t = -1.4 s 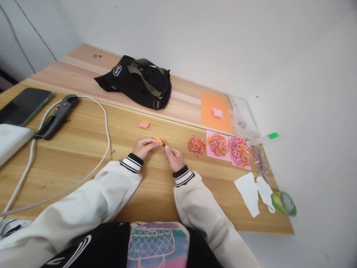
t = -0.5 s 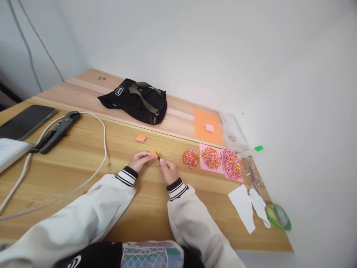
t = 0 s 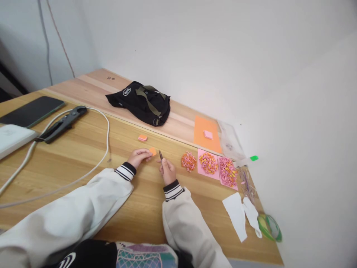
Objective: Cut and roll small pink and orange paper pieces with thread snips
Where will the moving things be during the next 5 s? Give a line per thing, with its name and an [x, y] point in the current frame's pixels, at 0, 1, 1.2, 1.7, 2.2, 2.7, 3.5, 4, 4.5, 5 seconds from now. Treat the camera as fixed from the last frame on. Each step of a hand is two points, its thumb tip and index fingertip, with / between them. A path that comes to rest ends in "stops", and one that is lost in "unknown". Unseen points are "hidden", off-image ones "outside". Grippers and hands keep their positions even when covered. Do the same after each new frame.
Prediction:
blue-handled thread snips: [162, 159] [159, 160] [160, 160] [160, 160] [160, 160] [160, 160] [164, 161] [161, 164] stops
small orange paper piece: [152, 152] [155, 154] [155, 154] [155, 154] [155, 155] [155, 154] [155, 154] [159, 161] stops
left hand: [154, 154]/[151, 157] [157, 157]/[153, 161] [157, 158]/[153, 160] [157, 158]/[153, 161] [157, 158]/[153, 160] [157, 158]/[153, 161] [155, 155]/[152, 159] [157, 160]/[157, 162] [158, 159]/[157, 160] [159, 161]/[156, 164]
right hand: [164, 158]/[158, 163] [163, 159]/[157, 167] [162, 159]/[157, 167] [162, 159]/[157, 167] [162, 159]/[157, 168] [161, 159]/[157, 168] [164, 161]/[161, 164] [163, 166]/[162, 166] [160, 164]/[159, 168] [157, 165]/[157, 169]

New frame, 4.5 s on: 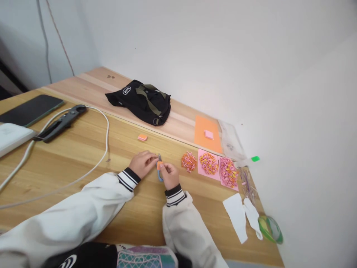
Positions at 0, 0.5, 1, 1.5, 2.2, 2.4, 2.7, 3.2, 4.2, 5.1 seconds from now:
left hand: [157, 159]/[157, 160] [159, 161]/[156, 164] [160, 163]/[155, 168] [159, 164]/[151, 170] [159, 164]/[152, 171] [159, 165]/[152, 170] [159, 165]/[152, 169] [156, 157]/[155, 164] [160, 161]/[159, 162] [160, 162]/[159, 163]

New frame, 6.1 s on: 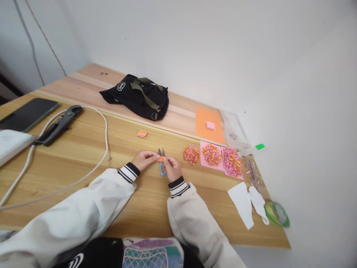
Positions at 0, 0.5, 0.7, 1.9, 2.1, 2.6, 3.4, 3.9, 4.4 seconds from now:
left hand: [161, 157]/[159, 159] [161, 157]/[159, 160] [161, 157]/[159, 160] [161, 156]/[158, 162] [162, 157]/[158, 163] [162, 159]/[159, 163] [160, 154]/[158, 164] stops

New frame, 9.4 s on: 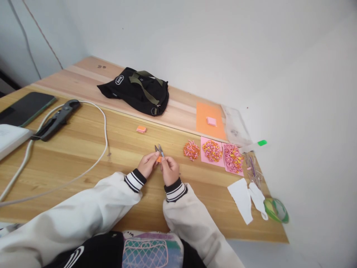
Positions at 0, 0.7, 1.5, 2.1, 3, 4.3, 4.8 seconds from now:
left hand: [160, 152]/[156, 163] [161, 154]/[158, 163] [162, 153]/[158, 163] [164, 154]/[159, 163] [162, 152]/[159, 163] [166, 157]/[160, 163] [163, 154]/[161, 162]

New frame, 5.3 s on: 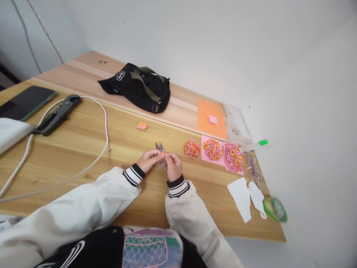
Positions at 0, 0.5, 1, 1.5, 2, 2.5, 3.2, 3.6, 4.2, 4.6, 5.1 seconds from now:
left hand: [166, 155]/[160, 162] [165, 158]/[162, 162] [164, 157]/[159, 160] [164, 157]/[163, 154] [164, 155]/[163, 154] [164, 156]/[160, 154] [163, 152]/[162, 153] stops
right hand: [166, 153]/[165, 161] [166, 154]/[165, 161] [166, 154]/[164, 156] stops

